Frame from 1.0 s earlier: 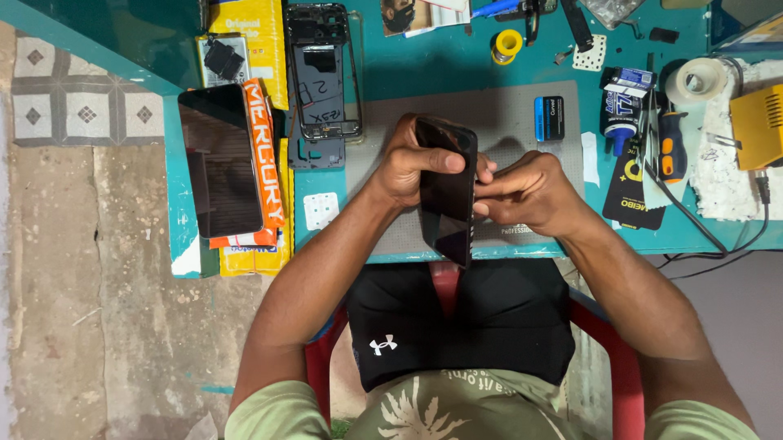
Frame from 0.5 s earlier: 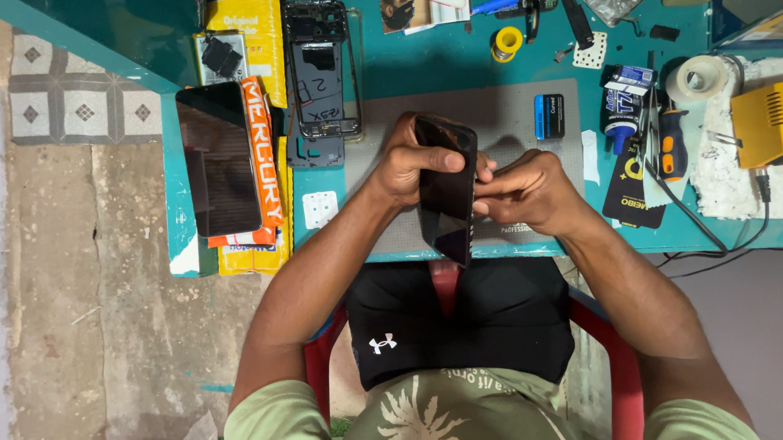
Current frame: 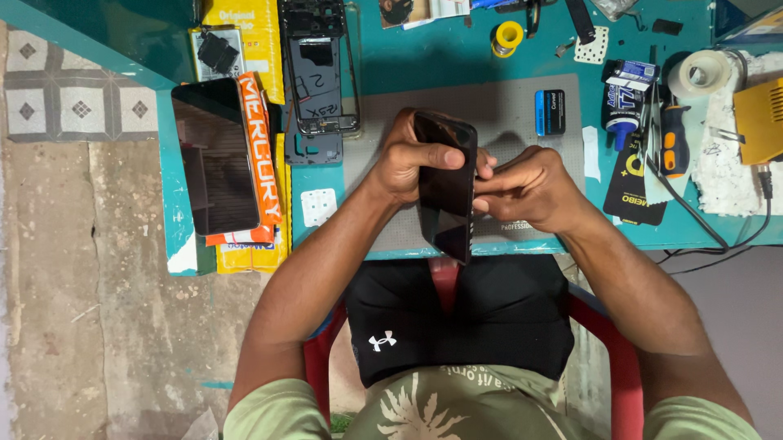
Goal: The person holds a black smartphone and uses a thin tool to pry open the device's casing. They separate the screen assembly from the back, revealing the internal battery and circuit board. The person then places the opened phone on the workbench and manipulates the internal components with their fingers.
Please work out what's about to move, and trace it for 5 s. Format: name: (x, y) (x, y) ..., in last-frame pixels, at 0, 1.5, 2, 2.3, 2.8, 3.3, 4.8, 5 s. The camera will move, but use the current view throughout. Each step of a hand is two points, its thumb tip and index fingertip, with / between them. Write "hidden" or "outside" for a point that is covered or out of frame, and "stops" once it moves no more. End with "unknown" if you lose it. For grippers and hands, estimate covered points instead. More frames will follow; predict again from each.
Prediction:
black smartphone with exposed battery and circuit board: (445, 186) (445, 186) (445, 186) (445, 185) (445, 184) (440, 186) (478, 176) (460, 186)
left hand: (460, 160)/(470, 157) (458, 159)/(470, 155) (457, 160)/(469, 156) (458, 160)/(469, 156) (456, 160)/(469, 156) (451, 161)/(463, 158) (445, 235)/(436, 108) (432, 227)/(409, 128)
right hand: (479, 205)/(470, 187) (479, 205)/(472, 188) (479, 205)/(470, 187) (478, 205)/(470, 185) (478, 204)/(470, 186) (478, 208)/(470, 185) (501, 222)/(498, 171) (492, 224)/(480, 180)

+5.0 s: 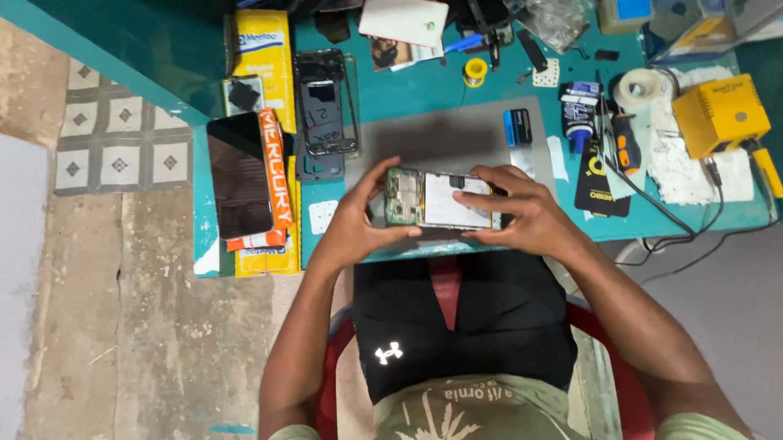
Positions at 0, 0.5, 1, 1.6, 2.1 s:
left hand: (420, 237)/(398, 157) (419, 241)/(392, 170) stops
right hand: (473, 236)/(458, 194) (467, 234)/(455, 187) (459, 232)/(450, 183) stops

